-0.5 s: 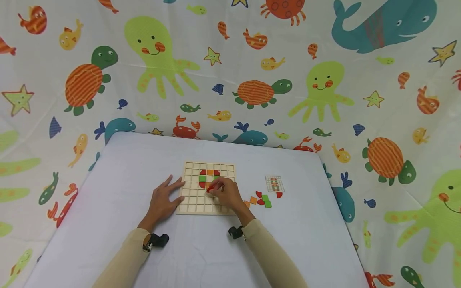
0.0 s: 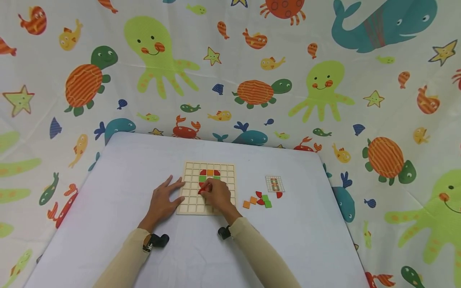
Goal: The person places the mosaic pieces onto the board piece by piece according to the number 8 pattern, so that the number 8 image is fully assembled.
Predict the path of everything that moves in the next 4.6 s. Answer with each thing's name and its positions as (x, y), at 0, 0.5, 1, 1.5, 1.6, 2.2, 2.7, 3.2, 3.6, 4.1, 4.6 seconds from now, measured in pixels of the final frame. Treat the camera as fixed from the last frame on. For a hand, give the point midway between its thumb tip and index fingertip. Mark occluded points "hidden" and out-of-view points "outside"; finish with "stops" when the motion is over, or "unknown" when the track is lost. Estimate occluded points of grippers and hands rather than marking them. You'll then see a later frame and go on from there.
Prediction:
orange square mosaic piece: (246, 205) (246, 205) (246, 205) (246, 205) (247, 204) (244, 203) (226, 194) (211, 192) stops
right hand: (197, 191) (197, 193) (213, 192) (239, 201) (241, 204) (239, 202) (221, 194) (206, 191) (206, 193) (225, 193) (254, 192)

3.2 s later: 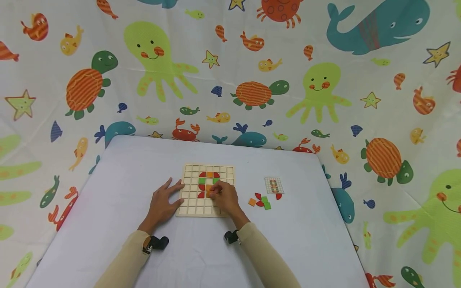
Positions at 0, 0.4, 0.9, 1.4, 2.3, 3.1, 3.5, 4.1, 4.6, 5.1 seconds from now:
red quarter-circle mosaic piece: (258, 196) (258, 196) (258, 196) (258, 195) (223, 194) (218, 193) stops
right hand: (205, 193) (205, 194) (224, 195) (253, 193) (219, 194) (211, 195) (212, 196) (211, 196) (232, 194) (248, 203)

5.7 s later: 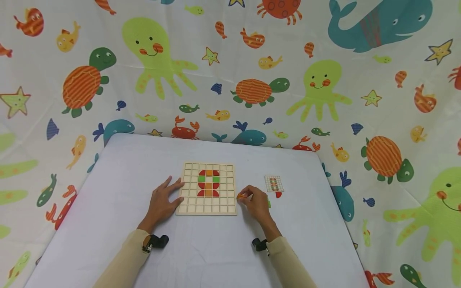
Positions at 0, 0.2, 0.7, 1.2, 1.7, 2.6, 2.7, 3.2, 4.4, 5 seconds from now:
orange square mosaic piece: (241, 198) (236, 197) (221, 199) (210, 204) (208, 207) stops
green square mosaic piece: (265, 197) (265, 197) (265, 197) (265, 197) (265, 197) (265, 197) (265, 197) (265, 197) (206, 200) (199, 201)
right hand: (236, 197) (231, 197) (215, 199) (204, 206) (203, 208) (246, 194) (254, 195) (260, 198) (203, 197) (197, 199)

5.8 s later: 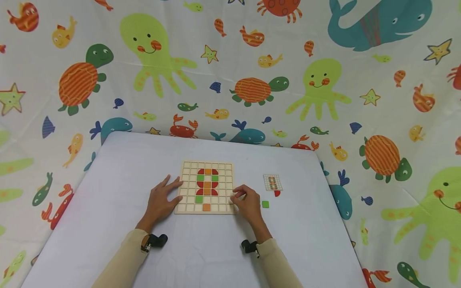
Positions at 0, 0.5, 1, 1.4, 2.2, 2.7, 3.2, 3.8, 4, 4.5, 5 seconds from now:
green square mosaic piece: (265, 204) (265, 204) (267, 204) (264, 204) (234, 207) (215, 199) stops
red quarter-circle mosaic piece: (255, 202) (255, 202) (255, 202) (255, 202) (255, 202) (255, 202) (255, 202) (254, 203) (255, 202) (234, 201) (204, 204)
right hand: (228, 196) (260, 202) (263, 206) (262, 204) (233, 206) (213, 199) (212, 201) (249, 201) (251, 203) (230, 203) (201, 206)

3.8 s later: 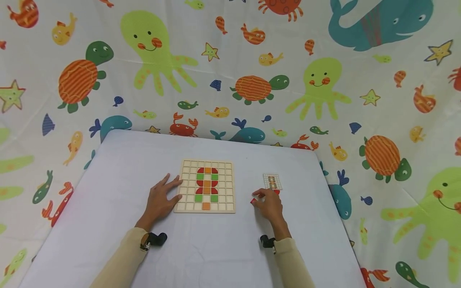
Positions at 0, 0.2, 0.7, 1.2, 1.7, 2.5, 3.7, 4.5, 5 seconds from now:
red quarter-circle mosaic piece: (254, 202) (254, 201) (233, 200) (204, 203) (198, 205) stops
red quarter-circle mosaic piece: (277, 192) (277, 192) (277, 192) (277, 192) (277, 192) (277, 192) (275, 194) (221, 206) (214, 205)
right hand: (249, 200) (250, 202) (230, 201) (200, 204) (194, 205) (214, 198) (272, 193) (216, 204) (209, 206)

